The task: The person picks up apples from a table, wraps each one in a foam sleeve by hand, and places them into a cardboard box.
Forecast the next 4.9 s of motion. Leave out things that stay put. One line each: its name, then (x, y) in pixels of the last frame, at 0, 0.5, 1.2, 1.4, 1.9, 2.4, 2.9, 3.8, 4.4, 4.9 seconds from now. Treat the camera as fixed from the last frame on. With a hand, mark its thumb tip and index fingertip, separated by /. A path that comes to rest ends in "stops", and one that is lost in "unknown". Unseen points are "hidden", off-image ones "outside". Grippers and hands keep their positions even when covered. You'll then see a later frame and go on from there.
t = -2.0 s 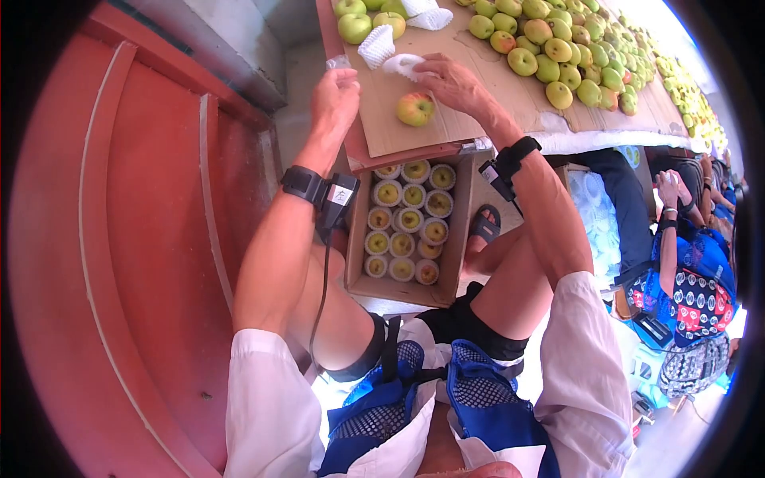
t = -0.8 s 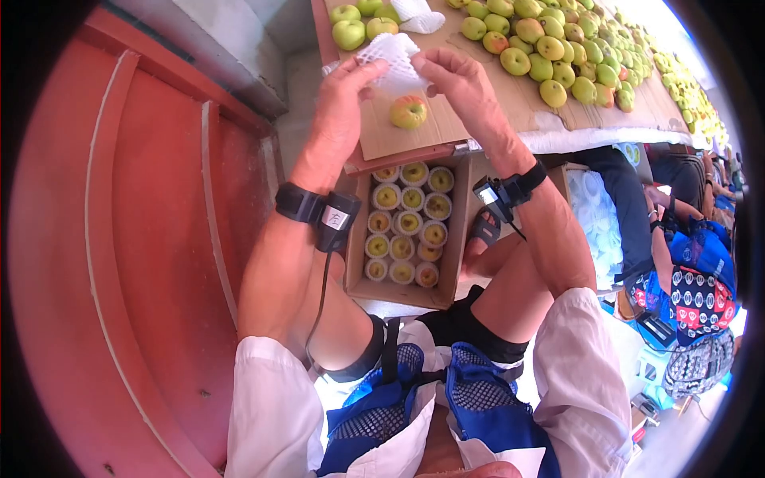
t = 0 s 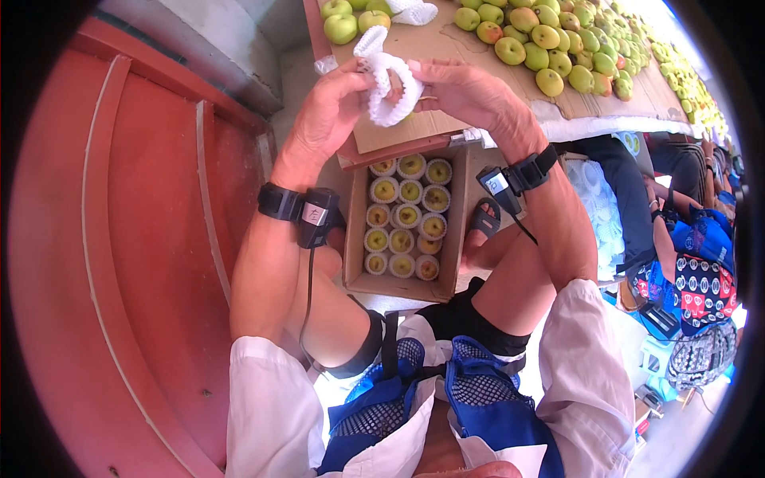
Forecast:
white foam net sleeve: (390, 90) (399, 98) (400, 98) (400, 103) (397, 94) (399, 91) (399, 89) (403, 92) (387, 122) (387, 178)
yellow-green apple with red blush: (400, 105) (400, 105) (404, 100) (402, 104) (399, 94) (400, 90) (400, 85) (403, 87) (389, 116) (395, 172)
left hand: (365, 71)/(387, 64) (366, 84)/(387, 73) (376, 84)/(381, 88) (375, 88)/(378, 94) (368, 81)/(377, 86) (369, 85)/(380, 89) (377, 72)/(389, 79) (382, 77)/(402, 75) (378, 95)/(388, 103) (402, 158)/(402, 160)
right hand: (414, 62)/(394, 75) (419, 70)/(409, 80) (417, 78)/(418, 86) (415, 80)/(420, 83) (417, 64)/(419, 68) (416, 55)/(417, 61) (414, 49)/(417, 55) (428, 58)/(409, 68) (396, 140)/(402, 75) (400, 187)/(388, 142)

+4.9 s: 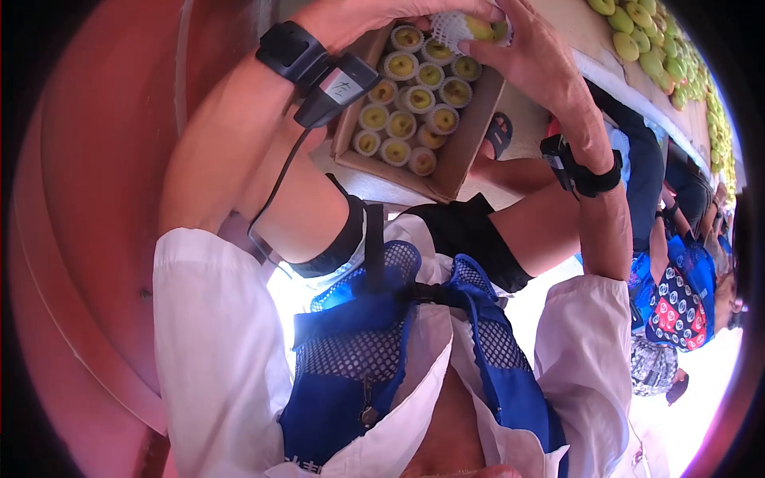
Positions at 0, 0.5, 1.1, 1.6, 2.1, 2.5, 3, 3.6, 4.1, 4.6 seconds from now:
white foam net sleeve: (460, 29) hidden hidden (383, 83) (386, 81) (392, 81) (397, 80) stops
yellow-green apple with red blush: (473, 26) hidden hidden (387, 83) (391, 81) (396, 81) stops

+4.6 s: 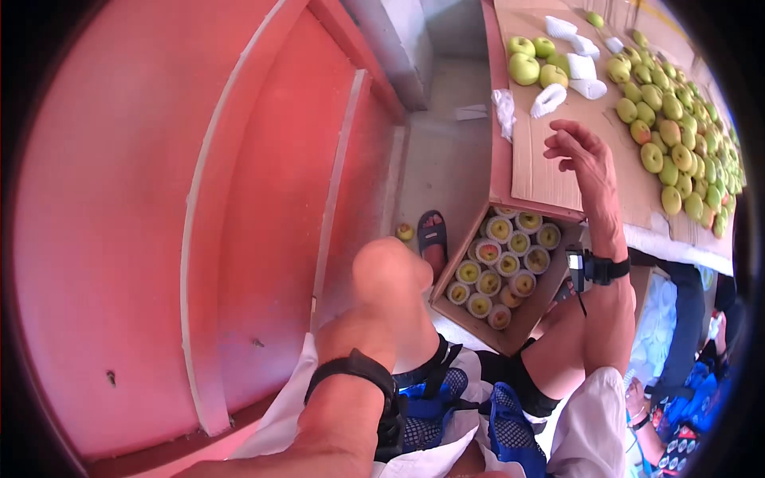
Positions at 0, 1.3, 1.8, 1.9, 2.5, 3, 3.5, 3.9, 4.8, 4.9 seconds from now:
left hand: outside (349, 421)/(390, 388) unknown
right hand: (560, 132)/(551, 127) (585, 150)/(575, 144) unknown

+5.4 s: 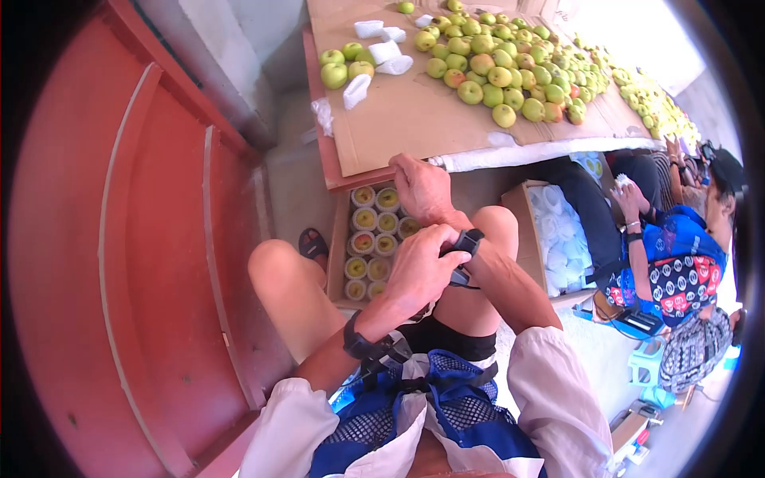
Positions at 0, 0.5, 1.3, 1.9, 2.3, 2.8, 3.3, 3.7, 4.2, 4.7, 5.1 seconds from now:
white foam net sleeve: (356, 91) (356, 91) (356, 91) (356, 91) (356, 91) (355, 90) (357, 90) (360, 95) (388, 84) (391, 91) (375, 110)
left hand: (462, 255)/(456, 246) (480, 268)/(467, 248) (459, 250)/(447, 227) (491, 270)/(470, 235) (440, 202)/(429, 188) (316, 96)/(312, 93) (317, 107)/(320, 106) (340, 94)/(345, 98) (384, 115)/(381, 87) (389, 105)/(369, 79) (373, 101)/(375, 99)
right hand: (398, 171)/(395, 164) (414, 171)/(409, 166) (391, 157)/(385, 149) (398, 168)/(391, 159) (403, 122)/(395, 120) (377, 90)/(364, 79) (369, 98)/(362, 91) (380, 113)/(365, 99) (401, 95)/(386, 81) (406, 102)/(393, 92) (397, 113)/(388, 107)

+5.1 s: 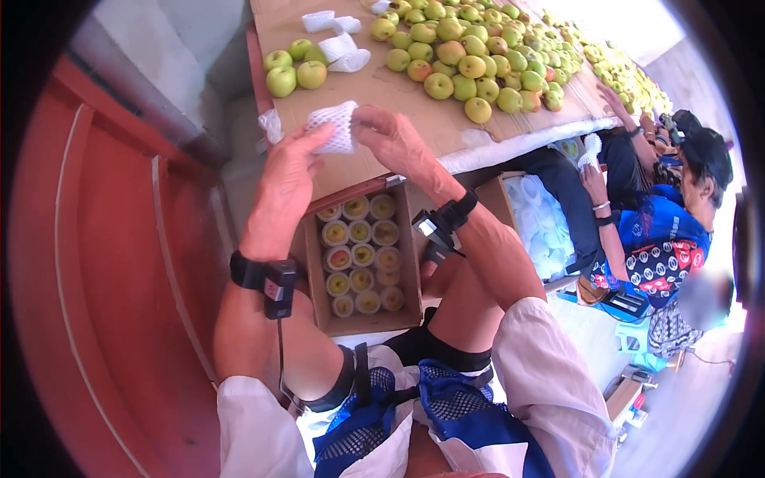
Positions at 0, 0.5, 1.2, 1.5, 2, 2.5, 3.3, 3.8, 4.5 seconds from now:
white foam net sleeve: (332, 128) (360, 138) (351, 128) (342, 123) (331, 121) (324, 122) (311, 122) (307, 128) (315, 125)
yellow-green apple with red blush: (439, 86) (439, 86) (439, 86) (439, 86) (439, 86) (422, 91) (330, 103) (341, 95) (338, 103)
yellow-green apple with red blush: (451, 53) (451, 53) (451, 53) (451, 53) (445, 52) (414, 58) (342, 80) (360, 79) (340, 88)
yellow-green apple: (464, 87) (464, 87) (464, 87) (464, 87) (458, 87) hidden hidden (365, 115) (369, 109)
left hand: (328, 125)/(330, 118) (351, 134)/(360, 129) (338, 127)/(340, 123) (330, 124)/(336, 125) (319, 125)/(326, 124) (313, 125)/(318, 124) (301, 123)/(307, 123) (302, 130)/(305, 129) (307, 126)/(312, 125)
right hand: (359, 131)/(347, 123) (375, 136)/(367, 128) (453, 74)/(453, 63) (455, 63)/(467, 30) (438, 64)/(450, 39) (409, 73)/(420, 45) (331, 120)/(328, 88) (342, 103)/(350, 80) (420, 32)/(427, 16)

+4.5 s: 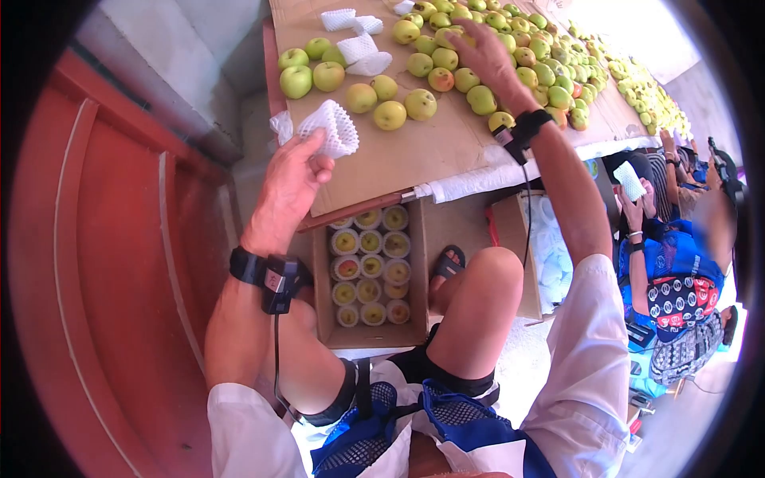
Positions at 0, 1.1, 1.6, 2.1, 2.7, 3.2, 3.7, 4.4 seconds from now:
white foam net sleeve: (329, 130) (340, 133) (329, 137) (334, 139) (336, 138) (332, 137) (330, 135) (344, 130)
yellow-green apple with red blush: hidden hidden hidden (478, 143) (479, 140) (489, 152) (408, 157) (382, 164)
left hand: (319, 131)/(325, 131) (333, 134)/(340, 134) (325, 136)/(332, 137) (331, 138)/(338, 140) (333, 137)/(337, 139) (328, 136)/(332, 138) (327, 136)/(331, 135) (320, 130)/(339, 126)
right hand: (447, 36)/(455, 19) (419, 66)/(412, 42) (422, 66)/(421, 39) (457, 111)/(463, 123) (478, 134)/(483, 124) (493, 169)/(494, 129) (409, 173)/(409, 135) (415, 154)/(417, 119)

